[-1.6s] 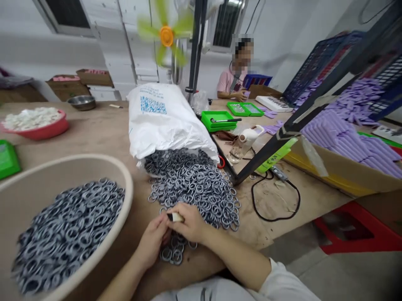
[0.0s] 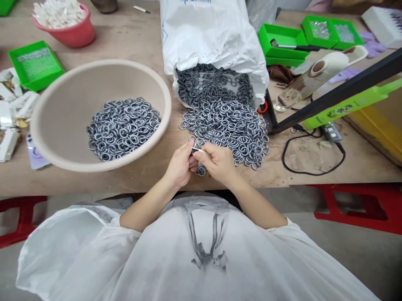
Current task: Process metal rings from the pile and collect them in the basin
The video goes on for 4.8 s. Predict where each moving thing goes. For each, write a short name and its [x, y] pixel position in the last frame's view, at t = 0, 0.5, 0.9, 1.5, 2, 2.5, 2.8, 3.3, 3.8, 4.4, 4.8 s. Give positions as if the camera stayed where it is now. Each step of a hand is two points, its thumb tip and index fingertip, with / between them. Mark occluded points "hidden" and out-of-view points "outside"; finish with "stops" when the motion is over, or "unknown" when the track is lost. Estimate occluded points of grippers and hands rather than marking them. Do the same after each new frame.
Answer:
small knife with cream handle: [197, 150] [198, 138] [191, 139] [202, 149] [197, 155] [205, 137] [198, 140] [199, 145] [197, 153] stops
small bunch of metal rings: [194, 146] [189, 157] [178, 156] [193, 151] [192, 153] [188, 159] [183, 160] [189, 153] hidden hidden hidden
left hand: [198, 138]/[190, 154] [193, 151]/[189, 163] [181, 152]/[184, 150] [197, 146]/[196, 155] [194, 145]/[191, 157] [193, 155]/[192, 167] [189, 151]/[190, 153] [198, 148]/[195, 151] [201, 153]/[192, 154] [199, 153]/[193, 158] unknown
right hand: [194, 152]/[200, 159] [188, 143]/[194, 146] [192, 141]/[193, 142] [191, 153]/[191, 146] [193, 157]/[198, 163] [199, 140]/[203, 139] [196, 145]/[199, 142] [187, 148]/[192, 146] [186, 159]/[190, 145] [187, 156]/[192, 150] [186, 157]/[191, 151]

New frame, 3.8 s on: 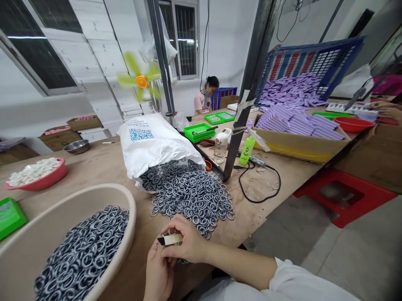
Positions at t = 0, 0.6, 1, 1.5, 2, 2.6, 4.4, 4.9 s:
small knife with cream handle: [170, 239] [171, 234] [171, 237] [174, 233] [180, 220] [173, 201] [184, 194] [181, 207]
small bunch of metal rings: hidden hidden hidden [173, 258] [173, 245] [163, 221] hidden hidden
right hand: [160, 254]/[162, 234] [160, 251]/[166, 238] [160, 252]/[165, 240] [162, 243]/[171, 239] [165, 228]/[177, 228] [163, 208]/[174, 214] [179, 199]/[187, 203] [168, 218]/[175, 211]

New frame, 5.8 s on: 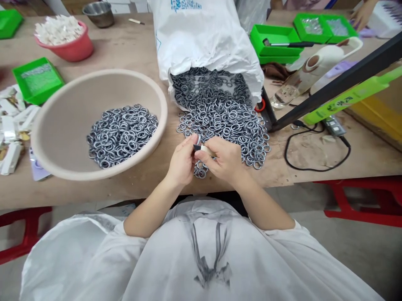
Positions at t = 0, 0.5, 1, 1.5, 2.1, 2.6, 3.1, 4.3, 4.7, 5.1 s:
small knife with cream handle: [202, 148] [222, 126] [207, 131] [200, 133] [202, 143] [199, 154] [204, 148] [210, 139] [202, 154] [210, 136]
small bunch of metal rings: [198, 141] [204, 153] [181, 156] [182, 153] [193, 148] [190, 154] [193, 157] [193, 153] [192, 154] [192, 163]
left hand: [198, 132]/[196, 145] [205, 142]/[199, 160] [183, 148]/[186, 147] [187, 143]/[186, 145] [200, 144]/[197, 155] [194, 143]/[191, 157] [199, 152]/[195, 165] [199, 145]/[196, 157] [199, 145]/[195, 156] [189, 152]/[185, 166]
right hand: [196, 151]/[205, 157] [220, 125]/[224, 142] [204, 133]/[207, 133] [199, 135]/[200, 135] [194, 148]/[195, 147] [191, 157]/[199, 163] [199, 145]/[206, 156] [200, 142]/[201, 148] [195, 158]/[204, 164] [203, 139]/[207, 148]

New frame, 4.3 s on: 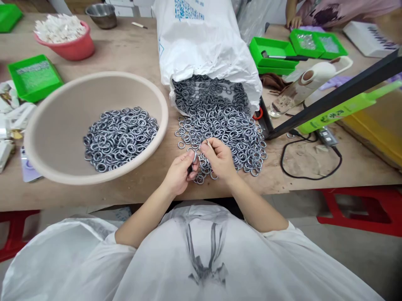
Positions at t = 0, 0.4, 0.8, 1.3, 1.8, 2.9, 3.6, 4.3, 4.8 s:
small knife with cream handle: [210, 145] [201, 160] [209, 142] [179, 143] [207, 156] [211, 160] [206, 164] [217, 149] [201, 162]
small bunch of metal rings: [192, 159] [191, 160] [192, 169] [124, 140] hidden hidden hidden hidden hidden
small bunch of metal rings: hidden hidden hidden hidden [194, 154] [199, 157] [197, 163] [200, 157] [195, 160]
left hand: [199, 151]/[195, 163] [198, 152]/[194, 162] [189, 159]/[184, 173] [130, 139]/[138, 136] [196, 151]/[195, 162] [206, 159]/[201, 164] [206, 161]/[200, 168] [205, 153]/[199, 165] [203, 153]/[195, 165]
right hand: [199, 148]/[200, 154] [194, 165]/[203, 170] [203, 145]/[205, 154] [183, 145]/[183, 145] [194, 159]/[195, 155] [201, 164]/[195, 154] [194, 167]/[193, 156] [207, 152]/[201, 155] [196, 165]/[203, 171]

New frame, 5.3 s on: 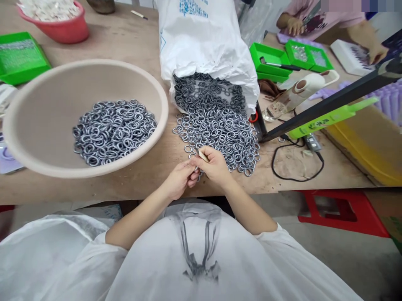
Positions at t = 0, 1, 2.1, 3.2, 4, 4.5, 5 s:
small knife with cream handle: [203, 156] [201, 151] [193, 164] [204, 158] [193, 166] [196, 155] [202, 155]
small bunch of metal rings: [194, 167] [189, 159] [188, 162] [191, 167] [187, 164] [169, 169] [175, 170]
left hand: [200, 161]/[194, 171] [193, 154]/[193, 154] [194, 156]/[188, 166] [196, 158]/[195, 171] [192, 156]/[187, 168] [176, 158]/[176, 168] [180, 156]/[180, 164]
right hand: [189, 159]/[194, 160] [191, 153]/[192, 158] [190, 167]/[193, 172] [191, 161]/[194, 159] [189, 169]/[194, 173] [190, 160]/[194, 157] [191, 155]/[191, 158]

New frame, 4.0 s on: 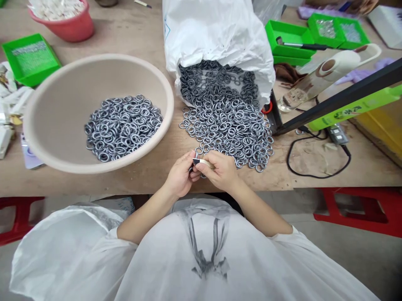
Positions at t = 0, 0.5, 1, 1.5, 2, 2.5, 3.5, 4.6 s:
small knife with cream handle: [200, 161] [203, 150] [210, 150] [207, 159] [200, 162] [202, 149] [205, 156] [193, 160]
small bunch of metal rings: [194, 160] [175, 164] [182, 166] [196, 161] [194, 162] [189, 163] [194, 165] [169, 166]
left hand: [199, 151]/[193, 163] [182, 154]/[182, 163] [186, 152]/[187, 159] [202, 153]/[200, 162] [199, 151]/[195, 163] [195, 155]/[190, 169] [202, 155]/[197, 165] [174, 156]/[176, 155]
right hand: [196, 165]/[201, 168] [197, 155]/[201, 152] [198, 150]/[198, 153] [196, 165]/[198, 152] [197, 164]/[202, 168] [199, 150]/[203, 161] [194, 159]/[196, 156] [189, 165]/[190, 156]

